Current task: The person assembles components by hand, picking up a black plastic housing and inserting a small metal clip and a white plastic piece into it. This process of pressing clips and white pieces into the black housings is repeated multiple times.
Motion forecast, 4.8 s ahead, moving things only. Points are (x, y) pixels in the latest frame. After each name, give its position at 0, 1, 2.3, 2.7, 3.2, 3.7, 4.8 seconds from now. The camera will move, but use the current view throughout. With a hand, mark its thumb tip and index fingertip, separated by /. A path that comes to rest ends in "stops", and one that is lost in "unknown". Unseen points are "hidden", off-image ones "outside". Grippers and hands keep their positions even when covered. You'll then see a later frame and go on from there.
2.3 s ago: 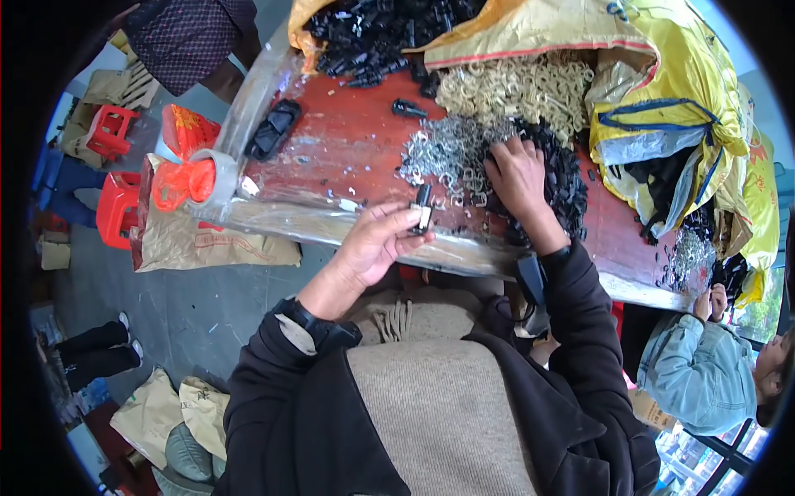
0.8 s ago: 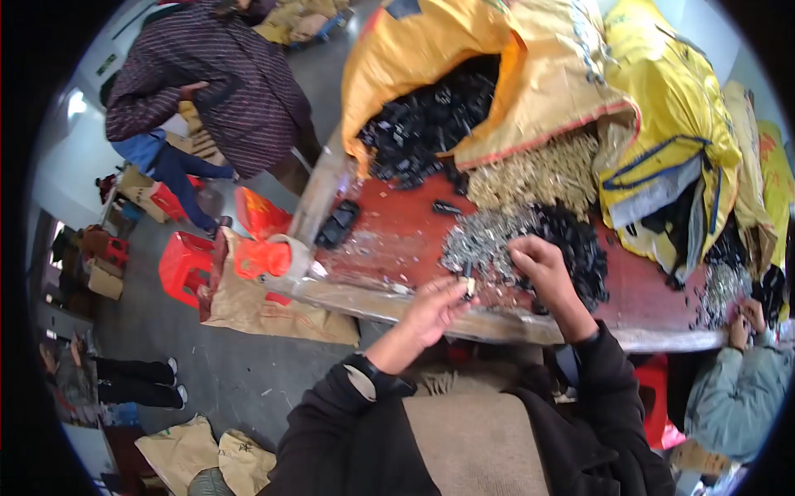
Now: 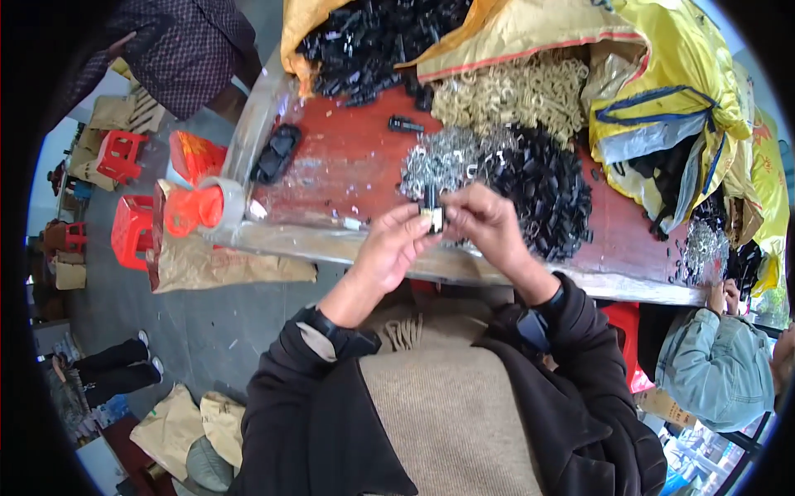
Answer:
black plastic core with cream insert: (431, 210) (431, 201) (434, 201) (447, 216) (444, 216) (465, 229) (409, 201)
left hand: (424, 209)/(434, 198) (418, 208)/(432, 203) (424, 207)/(436, 201) (436, 219)/(449, 211) (436, 221)/(448, 214) (450, 233)/(466, 232) (397, 215)/(408, 199)
right hand: (452, 205)/(444, 195) (456, 220)/(458, 211) (463, 214)/(463, 200) (468, 212)/(466, 203) (463, 220)/(459, 211) (459, 248)/(467, 226) (585, 106)/(592, 94)

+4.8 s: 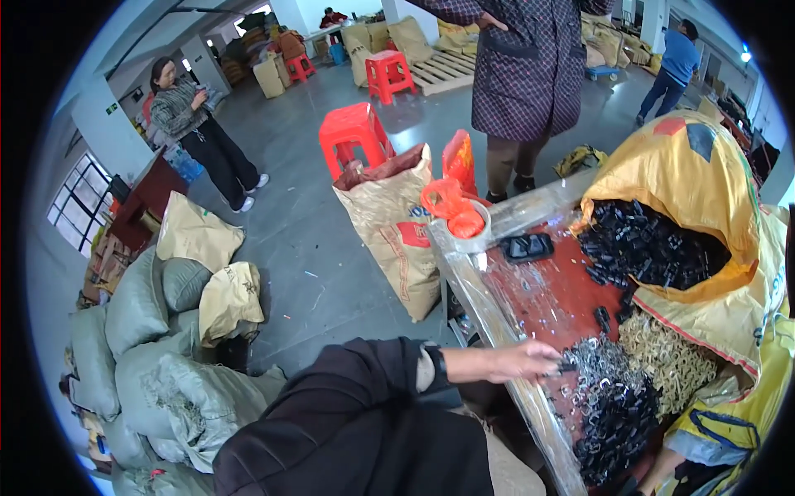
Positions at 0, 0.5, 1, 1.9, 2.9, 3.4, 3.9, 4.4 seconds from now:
black plastic core with cream insert: (563, 366) (241, 182) (546, 378) (556, 422) (551, 421) (558, 429) hidden hidden
black cylindrical housing sleeve: hidden hidden (663, 476) (562, 433) (561, 440) (566, 443) (571, 436) (571, 432)
left hand: (552, 367)/(561, 363) (247, 198)/(260, 181) (536, 372)/(549, 365) (554, 417)/(554, 417) (552, 423)/(553, 421) (563, 422)/(565, 420) (577, 411)/(578, 403) (575, 422)/(580, 411)
right hand: (686, 400)/(698, 396) (679, 438)/(692, 437) (673, 482)/(673, 474) (565, 431)/(561, 425) (588, 417)/(564, 429) (603, 428)/(579, 428) (602, 452)/(584, 401) (593, 453)/(589, 401)

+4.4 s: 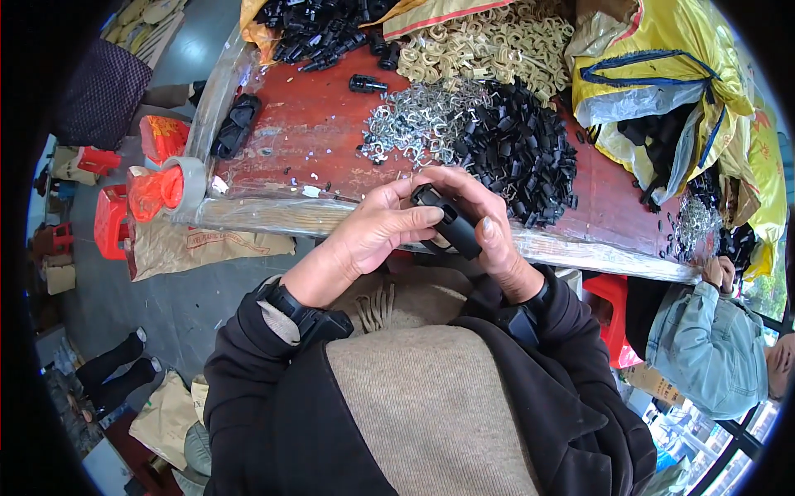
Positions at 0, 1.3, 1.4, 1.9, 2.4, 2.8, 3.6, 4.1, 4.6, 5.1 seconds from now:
black cylindrical housing sleeve: (447, 221) (424, 213) (426, 212) (434, 213) (406, 256) (403, 207) (414, 244) (437, 198) (425, 204) (415, 205)
left hand: (438, 208)/(439, 186) (414, 208)/(412, 173) (415, 207)/(415, 171) (417, 208)/(419, 167) (392, 172)/(417, 148) (373, 117)/(413, 129) (414, 140)/(447, 150) (418, 175)/(440, 170) (425, 224)/(423, 190) (422, 224)/(416, 194)
right hand: (489, 227)/(430, 169) (458, 189)/(400, 164) (460, 189)/(403, 165) (452, 188)/(413, 181) (417, 245)/(385, 232) (428, 164)/(378, 167) (445, 252)/(393, 205) (438, 232)/(432, 154) (399, 255)/(421, 152) (391, 254)/(405, 161)

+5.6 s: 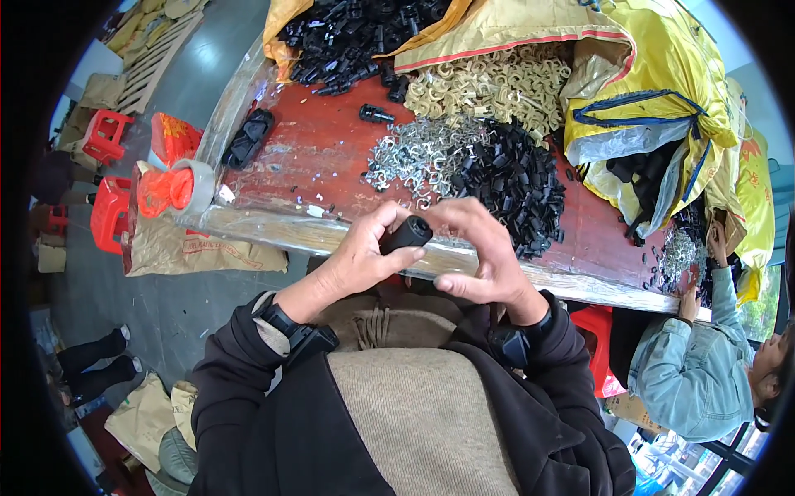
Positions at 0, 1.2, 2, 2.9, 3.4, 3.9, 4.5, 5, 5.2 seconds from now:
black plastic core with cream insert: hidden hidden hidden (487, 169) (430, 145) (390, 138) (435, 162) (441, 185) (440, 183)
black cylindrical housing sleeve: (407, 236) (404, 237) (428, 260) (421, 208) (426, 194) (429, 190) hidden hidden hidden
left hand: (418, 250)/(413, 227) (408, 250)/(420, 222) (431, 268)/(440, 242) (432, 222)/(444, 193) (435, 160)/(445, 155) (393, 138)/(404, 133) (431, 160)/(447, 160) (429, 177)/(439, 182) (431, 181)/(438, 185)
right hand: (446, 287)/(440, 211) (443, 269)/(418, 245) (500, 259)/(451, 268) (586, 172)/(511, 169) (527, 178)/(453, 159) (511, 186)/(515, 163) (531, 160)/(530, 153) (453, 192)/(454, 191) (449, 189)/(453, 186)

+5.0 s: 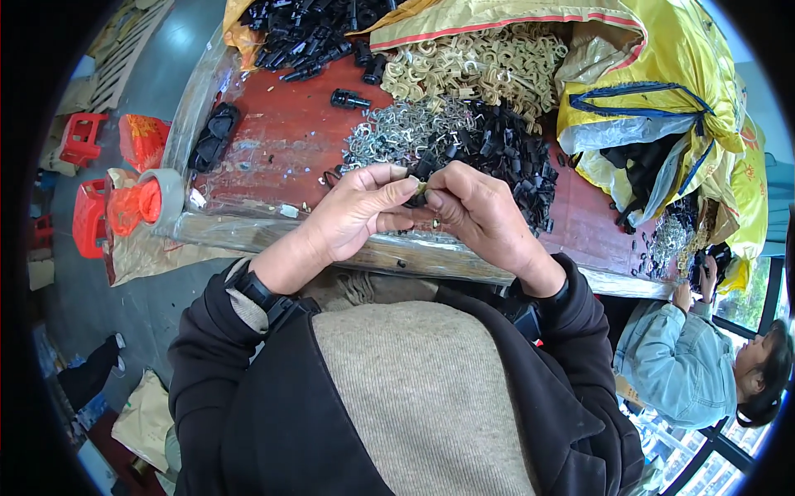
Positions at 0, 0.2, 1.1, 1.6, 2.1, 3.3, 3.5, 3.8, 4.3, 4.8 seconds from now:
black plastic core with cream insert: (420, 186) (420, 181) (429, 193) (404, 174) (386, 166) (416, 196) (422, 203) (425, 215) (424, 201) (428, 193)
black cylindrical housing sleeve: hidden hidden hidden (415, 189) (407, 193) (449, 203) (457, 212) (461, 223) (449, 209) (455, 227)
left hand: (407, 177)/(418, 180) (409, 181)/(417, 182) (423, 182)/(440, 188) (395, 179)/(402, 175) (379, 172)/(382, 162) (420, 193)/(427, 189) (429, 204)/(432, 195) (431, 220)/(436, 211) (431, 199)/(434, 195) (440, 207)/(441, 187)
right hand: (433, 195)/(435, 192) (429, 189)/(433, 185) (436, 190)/(441, 172) (431, 195)/(433, 167) (419, 210)/(418, 174) (461, 178)/(440, 166) (465, 181)/(441, 175) (470, 187)/(442, 181) (459, 168)/(437, 179) (492, 250)/(428, 184)

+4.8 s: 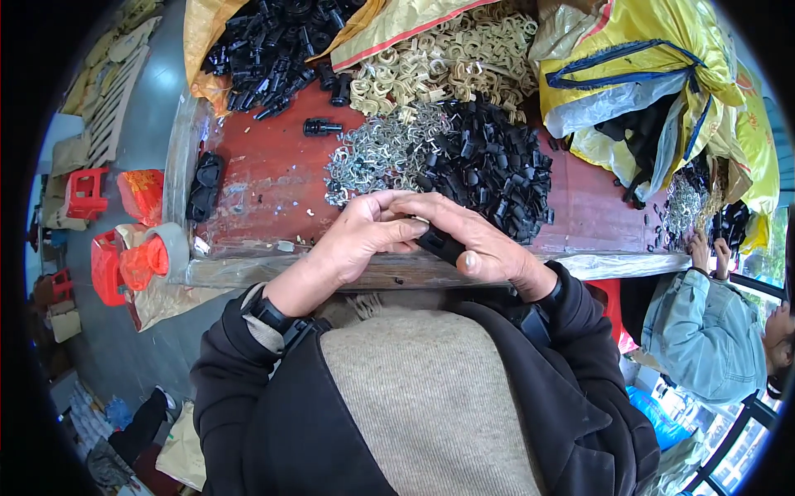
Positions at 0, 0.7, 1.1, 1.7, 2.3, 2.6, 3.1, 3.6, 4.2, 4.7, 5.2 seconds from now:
black cylindrical housing sleeve: (440, 243) (437, 217) (448, 236) (575, 311) hidden hidden hidden hidden hidden hidden hidden
black plastic core: (322, 128) (322, 128) (322, 128) (322, 128) (316, 122) (325, 126) (315, 179) (304, 221) (321, 215) (365, 198) (350, 193)
left hand: (422, 224)/(425, 200) (426, 223)/(430, 183) (426, 234)/(416, 191) (350, 181)/(344, 147) (302, 137)/(299, 117) (313, 134)/(316, 113) (302, 183)/(312, 166) (290, 226)/(306, 209) (343, 223)/(347, 213) (383, 202)/(383, 200) (373, 196)/(372, 196)
right hand: (471, 268)/(404, 204) (483, 203)/(410, 178) (492, 219)/(424, 204) (617, 293)/(561, 294) (539, 329)/(541, 328) (555, 316)/(550, 319) (418, 227)/(415, 221) (378, 205)/(377, 201) (387, 195)/(390, 190) (394, 192)/(393, 199) (390, 198)/(389, 188)

